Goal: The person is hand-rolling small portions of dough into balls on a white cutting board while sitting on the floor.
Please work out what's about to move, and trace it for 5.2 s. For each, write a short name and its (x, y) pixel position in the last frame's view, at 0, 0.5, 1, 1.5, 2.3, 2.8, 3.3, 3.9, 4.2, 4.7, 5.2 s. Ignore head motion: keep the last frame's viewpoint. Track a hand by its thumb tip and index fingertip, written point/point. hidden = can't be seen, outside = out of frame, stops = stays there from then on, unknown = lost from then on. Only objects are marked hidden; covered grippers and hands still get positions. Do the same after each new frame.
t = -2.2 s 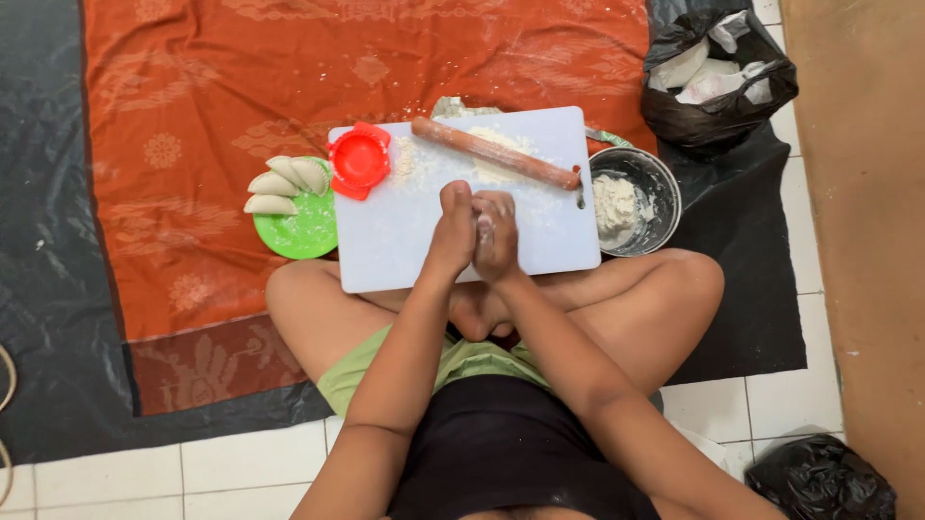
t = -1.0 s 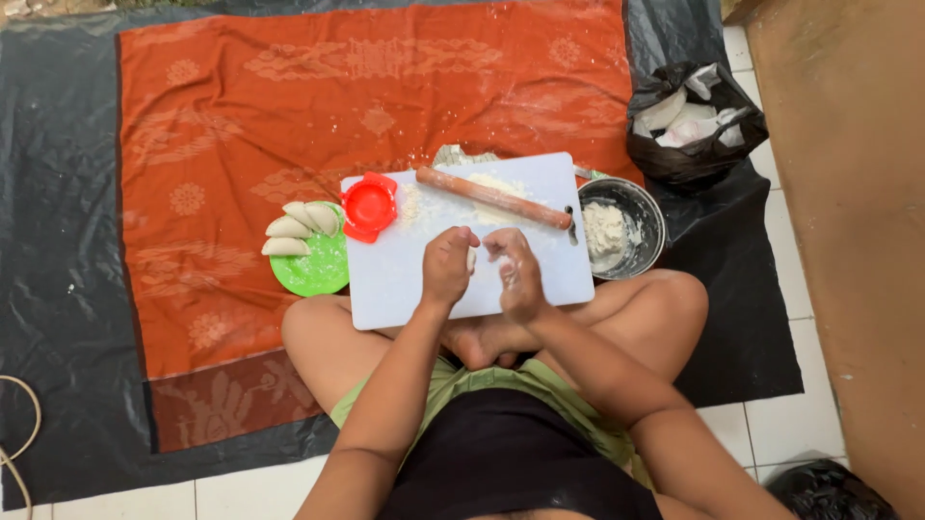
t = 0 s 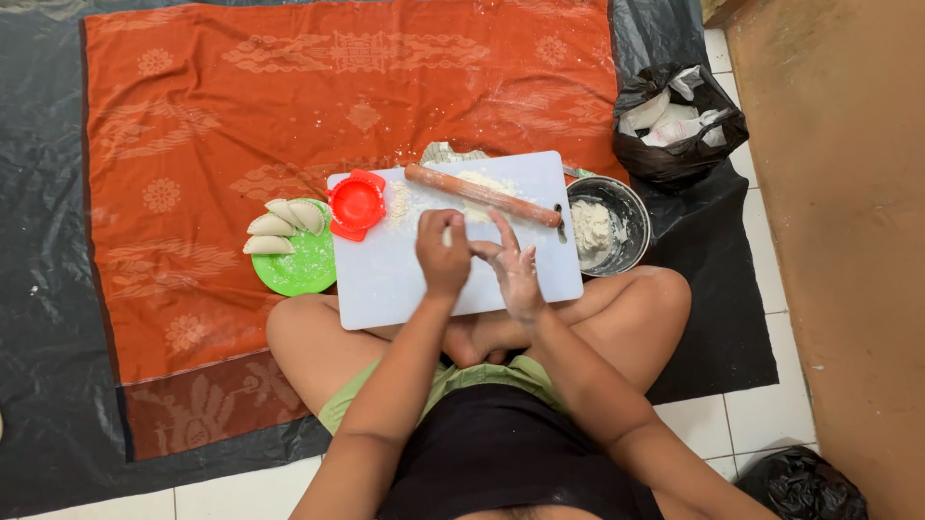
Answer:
small white dough ball: (447, 237) (465, 263) (522, 253) (439, 246) (518, 254) (424, 250) (501, 265) (450, 256) (431, 257) (506, 273) (453, 256)
left hand: (459, 216)/(465, 220) (454, 230)/(471, 251) (475, 236)/(478, 227) (454, 223)/(458, 240) (460, 245)/(484, 240) (442, 225)/(440, 239) (457, 219)/(462, 219) (464, 241)/(464, 244) (453, 235)/(453, 251) (475, 240)/(484, 239) (467, 248)/(465, 245)
right hand: (541, 248)/(493, 206) (516, 268)/(475, 242) (501, 235)/(505, 255) (515, 258)/(493, 220) (488, 239)/(506, 260) (505, 248)/(469, 230) (497, 247)/(487, 259) (512, 258)/(478, 230) (525, 265)/(481, 248) (513, 243)/(496, 266) (521, 251)/(492, 225)

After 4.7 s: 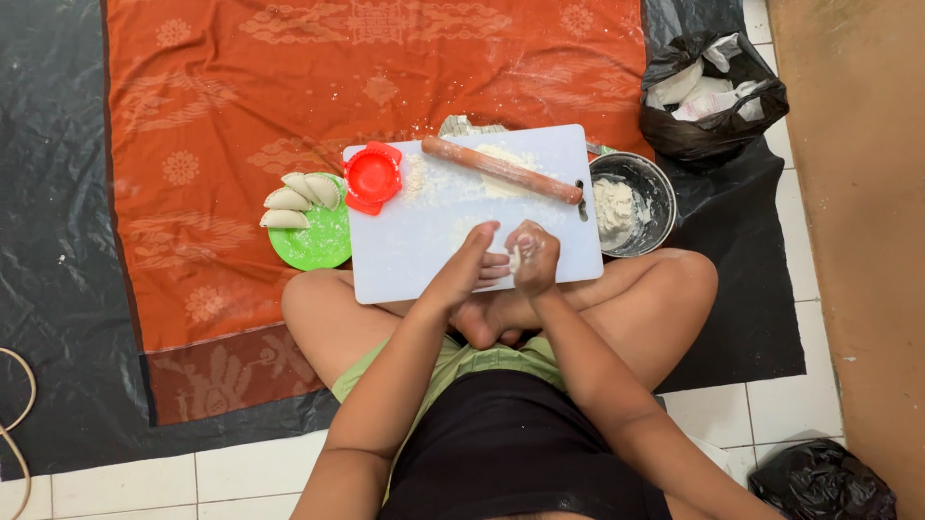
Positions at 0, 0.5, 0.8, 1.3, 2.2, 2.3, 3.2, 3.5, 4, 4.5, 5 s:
small white dough ball: (516, 259) (461, 240) (451, 243) (530, 255) (490, 274) (499, 269) (445, 240) (477, 255) (509, 257) (489, 253) (467, 248)
left hand: (485, 224)/(494, 222) (476, 231)/(474, 229) (478, 225)/(468, 240) (483, 235)/(496, 233) (469, 219)/(475, 228) (472, 232)/(472, 231) (467, 221)/(456, 229) (460, 214)/(470, 225) (476, 225)/(482, 218) (457, 220)/(463, 214) (434, 209)/(458, 213)
right hand: (525, 227)/(506, 250) (533, 236)/(502, 208) (518, 248)/(490, 226) (529, 226)/(521, 261) (493, 275)/(475, 251) (499, 258)/(483, 250) (535, 245)/(488, 227) (503, 268)/(475, 229) (499, 233)/(516, 243) (525, 241)/(489, 206) (483, 258)/(465, 220)

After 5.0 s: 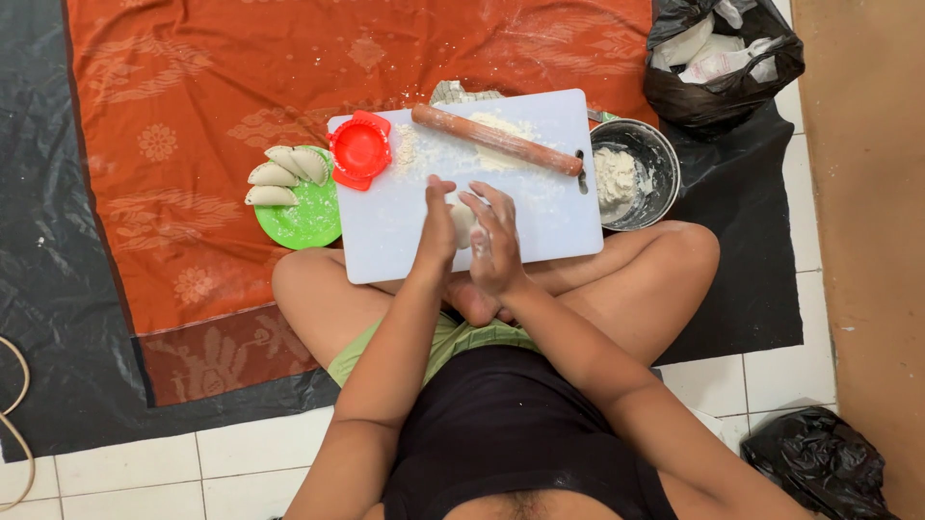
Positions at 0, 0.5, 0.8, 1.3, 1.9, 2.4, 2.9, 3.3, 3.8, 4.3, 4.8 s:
small white dough ball: (461, 222) (513, 218) (474, 215) (491, 220) (509, 225) (432, 216) (487, 247) (501, 225) (445, 231) (499, 233) (482, 235)
left hand: (427, 181)/(453, 185) (464, 201)/(465, 191) (487, 213)/(471, 182) (461, 193)/(461, 215) (477, 208)/(487, 213) (440, 197)/(446, 201) (435, 191)/(453, 199) (473, 212)/(476, 202) (415, 191)/(450, 211) (443, 196)/(467, 188) (490, 233)/(480, 210)
right hand: (477, 234)/(459, 193) (481, 207)/(501, 198) (511, 198)/(495, 188) (518, 232)/(483, 207) (489, 217)/(502, 215) (505, 221)/(471, 193) (482, 250)/(460, 225) (544, 189)/(502, 198) (514, 249)/(474, 206) (501, 206)/(482, 217) (522, 192)/(497, 189)

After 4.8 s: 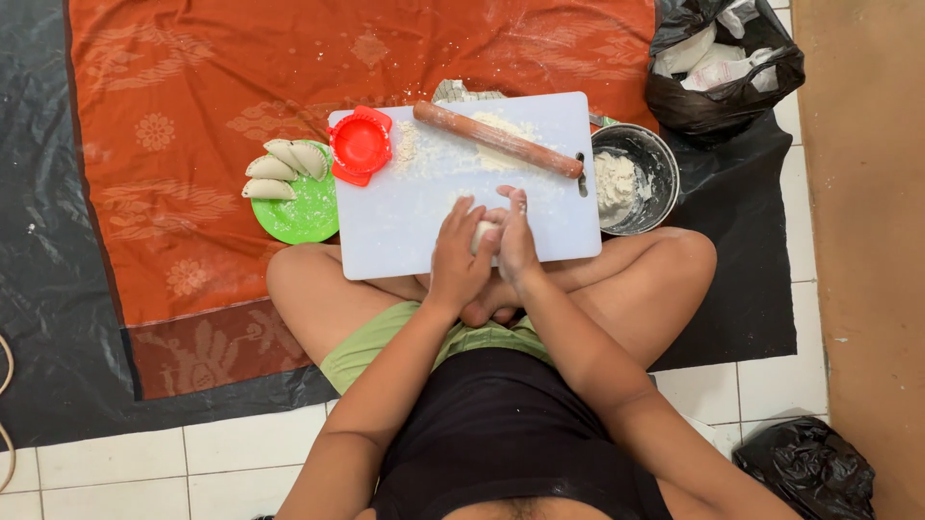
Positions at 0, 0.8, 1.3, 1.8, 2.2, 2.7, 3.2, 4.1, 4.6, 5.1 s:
small white dough ball: (484, 235) (496, 240) (506, 224) (488, 233) (474, 240) (496, 223) (449, 233) (512, 248) (453, 246) (488, 257)
left hand: (493, 233)/(483, 210) (456, 201)/(474, 188) (493, 230)/(497, 199) (456, 198)/(452, 237) (453, 185)/(470, 190) (491, 216)/(496, 205) (434, 184)/(454, 215) (498, 239)/(494, 227) (442, 212)/(456, 218) (442, 206)/(461, 207)
right hand: (526, 194)/(501, 190) (506, 228)/(478, 223) (536, 194)/(507, 200) (507, 231)/(495, 204) (499, 211)/(475, 203) (529, 200)/(512, 188) (478, 243)/(471, 205) (546, 200)/(520, 210) (515, 221)/(490, 212) (484, 255)/(470, 240)

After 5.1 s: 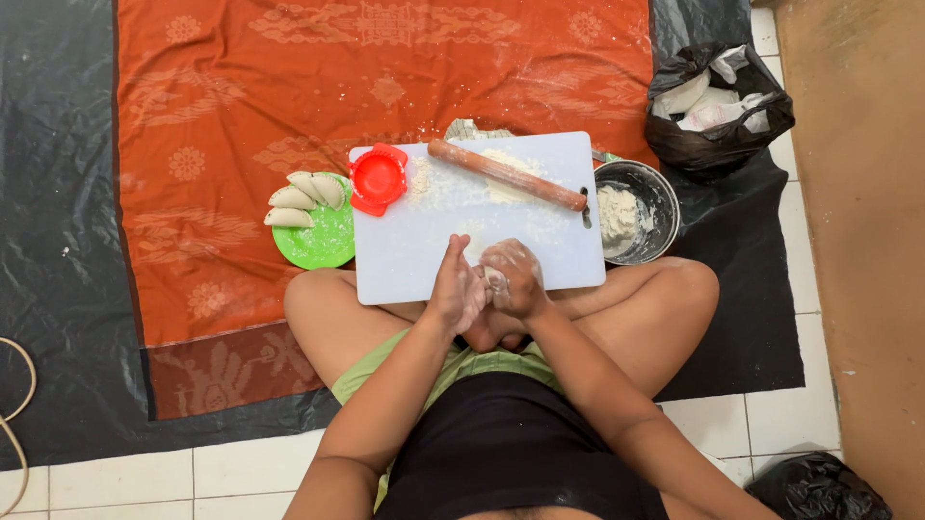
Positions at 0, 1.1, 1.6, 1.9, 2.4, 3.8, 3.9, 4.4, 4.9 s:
small white dough ball: (494, 279) (473, 263) (496, 254) (515, 246) (453, 239) (456, 231) (441, 228) (478, 272) (505, 256)
left hand: (452, 231)/(469, 233) (496, 251)/(493, 260) (478, 225)/(470, 217) (464, 233)/(474, 232) (441, 222)/(457, 228) (470, 222)/(458, 213) (462, 210)/(458, 219) (458, 227)/(464, 228) (484, 250)/(488, 240)
right hand: (491, 277)/(477, 263) (530, 277)/(507, 242) (498, 241)/(480, 242) (487, 242)/(510, 247) (528, 245)/(481, 212) (516, 251)/(489, 221) (517, 262)/(480, 227) (477, 271)/(469, 240) (514, 223)/(513, 227)

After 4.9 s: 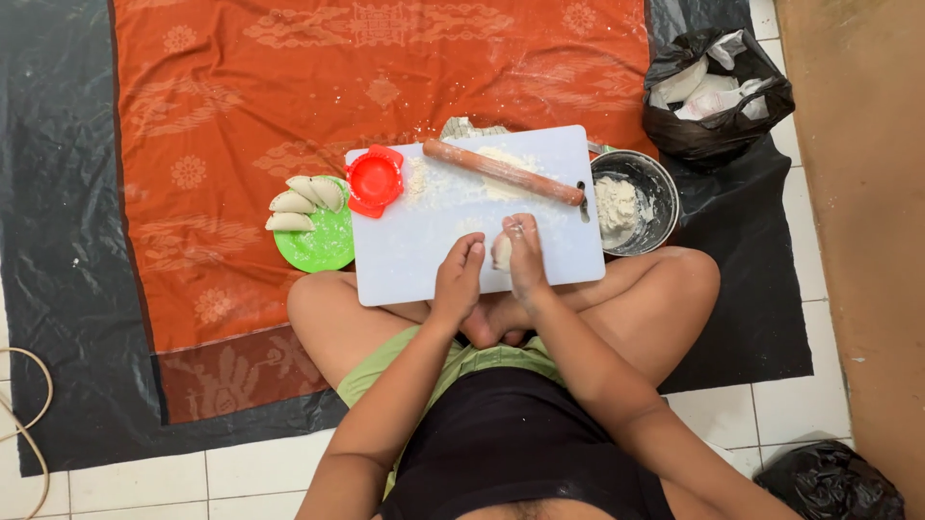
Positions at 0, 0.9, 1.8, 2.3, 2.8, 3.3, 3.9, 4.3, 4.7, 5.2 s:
small white dough ball: (502, 251) (503, 253) (458, 263) (507, 254) (484, 256) (450, 247) (495, 266) (520, 258) (459, 249) (474, 271)
left hand: (480, 246)/(484, 236) (469, 236)/(489, 221) (447, 231)/(463, 251) (457, 236)/(476, 213) (473, 239)/(475, 229) (458, 230)/(467, 238) (487, 223)/(474, 221) (485, 244)/(484, 234) (473, 238)/(463, 223) (445, 216)/(473, 225)
right hand: (510, 218)/(509, 222) (486, 236)/(495, 248) (486, 270)/(471, 253) (486, 250)/(493, 244) (504, 215)/(482, 228) (506, 235)/(489, 226) (498, 266)/(478, 240) (497, 243)/(512, 245) (514, 245)/(487, 222) (475, 270)/(458, 244)

